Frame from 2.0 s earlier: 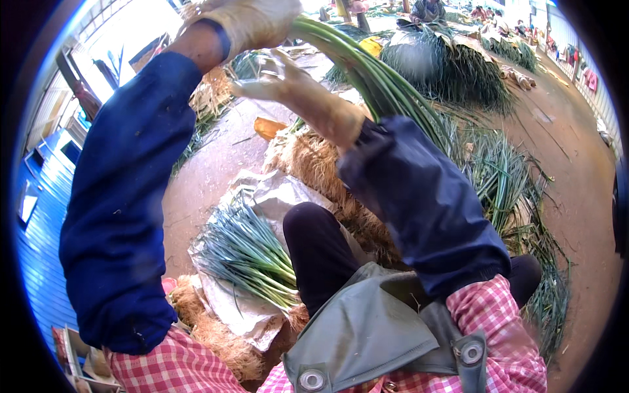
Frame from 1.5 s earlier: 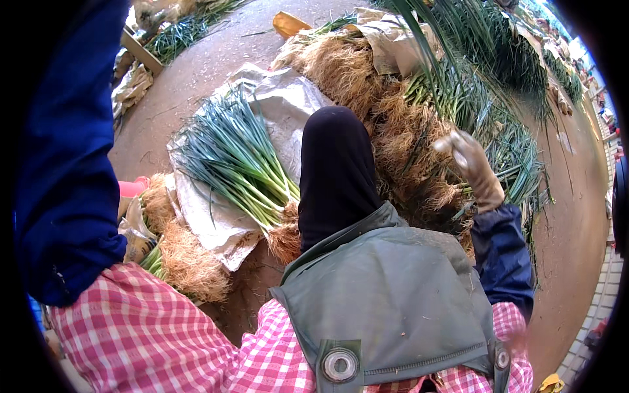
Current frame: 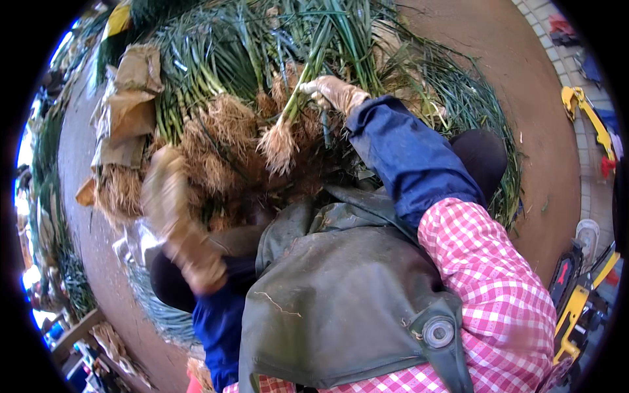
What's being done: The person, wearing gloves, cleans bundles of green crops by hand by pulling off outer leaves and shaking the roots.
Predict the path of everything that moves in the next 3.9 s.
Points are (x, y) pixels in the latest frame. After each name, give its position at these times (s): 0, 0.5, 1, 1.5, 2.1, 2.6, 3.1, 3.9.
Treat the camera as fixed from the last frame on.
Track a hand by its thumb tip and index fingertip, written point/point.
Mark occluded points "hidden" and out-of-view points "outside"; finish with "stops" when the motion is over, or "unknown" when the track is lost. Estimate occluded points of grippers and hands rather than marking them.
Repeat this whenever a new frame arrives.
small bunch of green onions with roots: (300, 93) (292, 97) (300, 89) (314, 101) (297, 94) (291, 98) (262, 109) (283, 103)
left hand: (179, 181)/(174, 156) (281, 131)/(291, 132) (274, 125)/(291, 121) (280, 127)/(293, 127) (296, 129)/(300, 131) (281, 123)/(290, 123) (262, 137)/(273, 135) (259, 123)/(284, 126)
right hand: (302, 88)/(299, 92) (288, 97)/(288, 98) (282, 119)/(275, 118) (258, 147)/(253, 148) (249, 163)/(244, 156) (297, 86)/(303, 91) (261, 181)/(263, 171) (342, 102)/(342, 114)

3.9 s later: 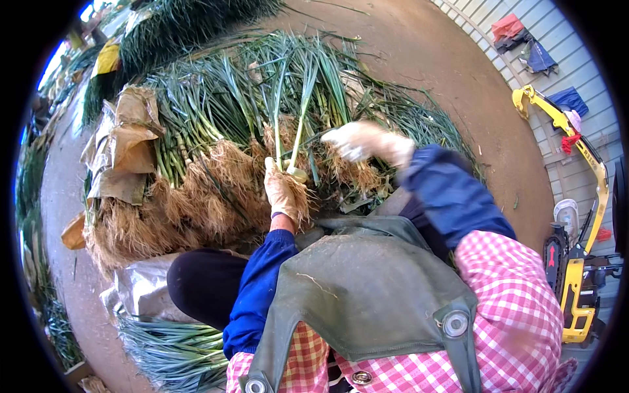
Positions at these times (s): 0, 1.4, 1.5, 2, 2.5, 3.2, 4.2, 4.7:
small bunch of green onions with roots: (287, 142) (271, 144) (276, 143) (283, 148) (278, 142) (248, 131) (278, 150) (279, 152)
green onion with roots: hidden (309, 101) (290, 128) hidden hidden hidden hidden hidden
left hand: (267, 159)/(287, 163) (284, 165)/(292, 165) (278, 164)/(291, 164) (301, 169)/(308, 171) (285, 168)/(296, 167) (269, 150)/(274, 154) (306, 164)/(309, 163) (305, 169)/(312, 168)
right hand: (337, 139)/(336, 149) (312, 121)/(321, 119) (290, 145)/(297, 140) (281, 130)/(288, 133) (294, 192)/(292, 194) (357, 174)/(359, 172) (311, 145)/(309, 148) (315, 150)/(311, 160)

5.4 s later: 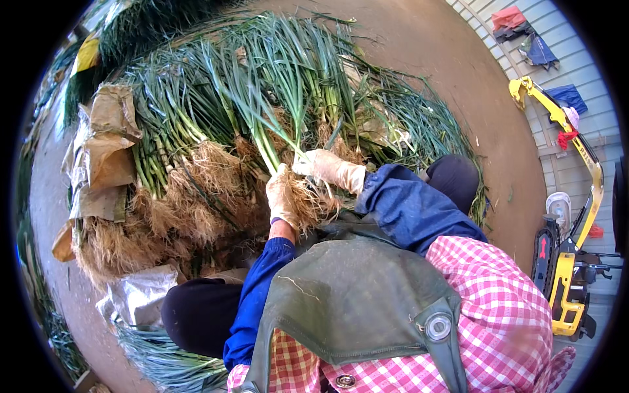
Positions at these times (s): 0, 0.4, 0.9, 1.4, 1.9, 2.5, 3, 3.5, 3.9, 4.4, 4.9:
small bunch of green onions with roots: (266, 149) (272, 150) (278, 147) (284, 141) (279, 144) (254, 138) (253, 137) (256, 140) (250, 145) (268, 150) (271, 163)
thin green onion: (293, 145) (289, 185) (494, 173) hidden hidden hidden hidden hidden hidden hidden hidden
slender green onion: hidden hidden hidden hidden hidden (342, 105) (334, 88) (344, 98) (495, 155) hidden hidden
clump of green onions: hidden hidden hidden hidden (315, 113) (315, 113) (315, 113) (315, 113) (315, 113) (331, 121) (307, 152)
left hand: (282, 166)/(291, 167) (266, 165)/(293, 165) (273, 158)/(301, 163) (283, 158)/(305, 161) (307, 168)/(306, 169) (281, 158)/(288, 152) (284, 157)/(289, 149) (294, 155)/(297, 150) (286, 163)/(290, 155) (296, 174)/(304, 156) (298, 184)/(307, 181)
right hand: (293, 169)/(297, 173) (319, 197)/(312, 193) (502, 190)/(507, 183) (300, 172)/(303, 172) (360, 124)/(367, 122) (328, 119)/(334, 121) (327, 113)/(327, 111) (346, 115)/(333, 129) (491, 178)/(493, 179) (334, 146)/(338, 149) (314, 208)/(317, 199)

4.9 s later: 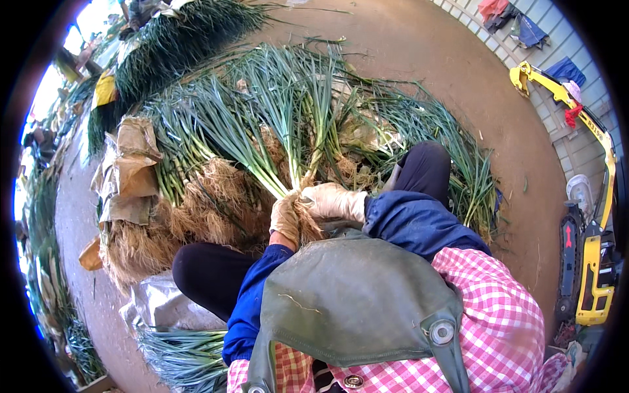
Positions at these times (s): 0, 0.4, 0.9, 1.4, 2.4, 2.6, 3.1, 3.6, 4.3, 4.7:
small bunch of green onions with roots: (267, 175) (268, 170) (275, 172) (276, 171) (266, 177) (270, 170) (265, 172) (256, 171) (257, 167) (266, 161)
clump of green onions: (296, 162) (290, 148) (309, 144) (322, 139) (294, 138) (305, 132) (288, 133) (293, 140) (296, 150) (296, 150)
thin green onion: hidden hidden hidden hidden hidden hidden hidden hidden (306, 145) (498, 135)
left hand: (293, 191)/(301, 188) (299, 191)/(295, 186) (301, 184)/(309, 183) (304, 191)/(312, 187) (292, 189)/(299, 184) (292, 182)/(301, 177) (286, 184)/(296, 179) (275, 181)/(282, 177) (276, 182)/(287, 178) (277, 180)/(293, 173)
right hand: (305, 210)/(309, 202) (285, 173)/(297, 173) (306, 163)/(302, 169) (322, 155)/(312, 167) (289, 148)/(288, 158) (297, 135)/(289, 143) (276, 144)/(281, 153) (284, 154)/(278, 160) (321, 179)/(313, 182) (496, 153)/(500, 152)

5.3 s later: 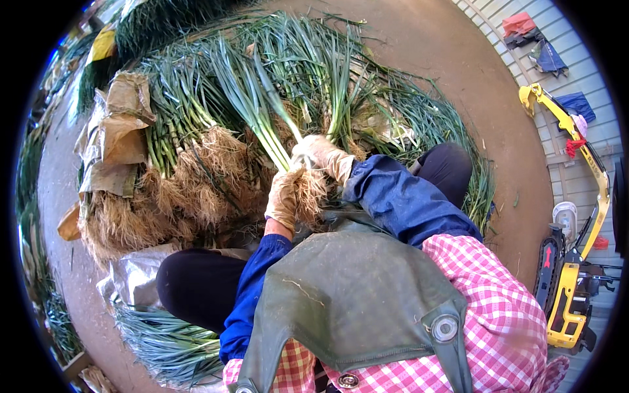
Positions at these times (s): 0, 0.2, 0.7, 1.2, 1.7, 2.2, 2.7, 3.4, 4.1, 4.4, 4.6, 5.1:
small bunch of green onions with roots: (274, 145) (257, 137) (269, 156) (273, 144) (279, 151) (273, 146) (272, 147) (269, 146) (281, 150) (274, 147) stops
clump of green onions: (333, 128) (333, 128) (323, 136) (308, 118) (316, 128) hidden hidden hidden hidden hidden hidden hidden
green onion leaf: (280, 108) (303, 70) hidden hidden hidden hidden hidden hidden hidden hidden hidden hidden
left hand: (298, 165)/(302, 165) (282, 156)/(289, 154) (296, 172)/(303, 172) (301, 164)/(310, 161) (308, 168)/(314, 170) (296, 162)/(304, 161) (293, 164)/(303, 164) (288, 162)/(299, 166) (310, 173)/(311, 168) (299, 164)/(301, 160) (295, 163)/(297, 161) (287, 161)/(296, 164)
right hand: (297, 153)/(298, 153) (333, 102)/(335, 107) (321, 143)/(324, 155) (295, 142)/(307, 134) (307, 153)/(309, 154) (316, 143)/(314, 146) (305, 116)/(311, 114) (314, 123)/(317, 131) (314, 137)/(323, 143) (283, 161)/(296, 159) (284, 160)/(287, 158) (496, 145)/(504, 147)

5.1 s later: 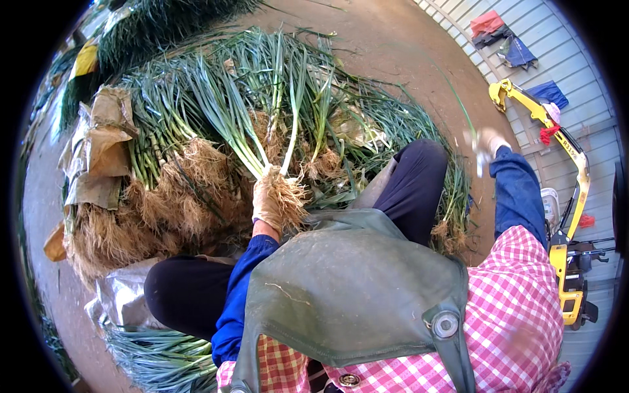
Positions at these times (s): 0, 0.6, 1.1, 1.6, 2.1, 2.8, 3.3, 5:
green onion with roots: (319, 138) (319, 138) (319, 138) (325, 135) (295, 128) (290, 131) (295, 137) (281, 133)
left hand: (269, 166)/(278, 169) (269, 166)/(282, 163) (283, 169)/(293, 168) (290, 165)/(290, 165) (278, 166)/(289, 162) (278, 175)/(281, 174) (288, 172)/(292, 172) (285, 169)/(286, 165)
right hand: (470, 140)/(479, 141) (277, 163)/(276, 171) (293, 186)/(293, 181) (318, 140)/(327, 151) (288, 137)/(288, 144) (275, 154)/(275, 162) (297, 127)/(292, 136) (461, 135)/(465, 132)

